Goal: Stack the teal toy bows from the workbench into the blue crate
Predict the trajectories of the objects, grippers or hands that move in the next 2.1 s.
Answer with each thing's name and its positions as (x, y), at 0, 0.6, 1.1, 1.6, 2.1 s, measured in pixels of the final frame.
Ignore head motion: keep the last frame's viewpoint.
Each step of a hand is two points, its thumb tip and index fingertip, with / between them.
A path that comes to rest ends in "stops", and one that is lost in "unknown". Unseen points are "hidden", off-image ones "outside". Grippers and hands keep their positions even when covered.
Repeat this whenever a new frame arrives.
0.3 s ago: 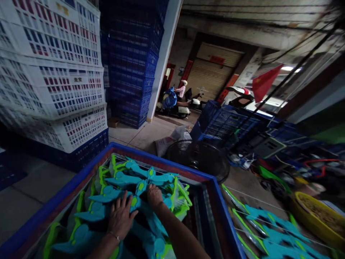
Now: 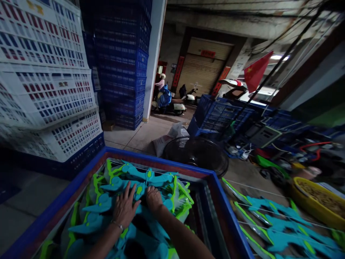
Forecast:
right hand: (147, 196)/(149, 191) (171, 199)/(172, 188) (173, 206)/(170, 190) (168, 209)/(167, 198) (162, 199)/(166, 197)

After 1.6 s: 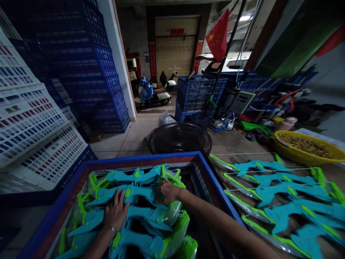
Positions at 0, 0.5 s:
right hand: (159, 204)/(158, 193) (153, 195)/(157, 192)

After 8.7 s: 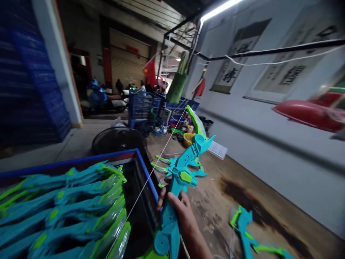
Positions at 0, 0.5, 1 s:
teal and green toy bow: (180, 181) (147, 167) (75, 214)
right hand: (167, 193)/(163, 192) (140, 180)/(138, 183) (97, 222)/(93, 202)

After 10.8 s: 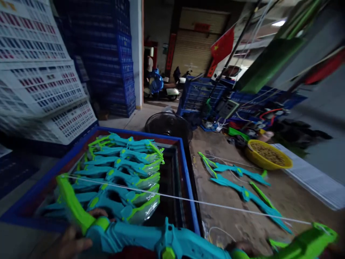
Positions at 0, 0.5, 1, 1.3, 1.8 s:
teal and green toy bow: (169, 245) (158, 237) (160, 239) (162, 250) (141, 237)
left hand: (92, 235)/(103, 212) (107, 226)/(108, 193) (113, 254)/(126, 210) (118, 258)/(129, 213) outside/(144, 212)

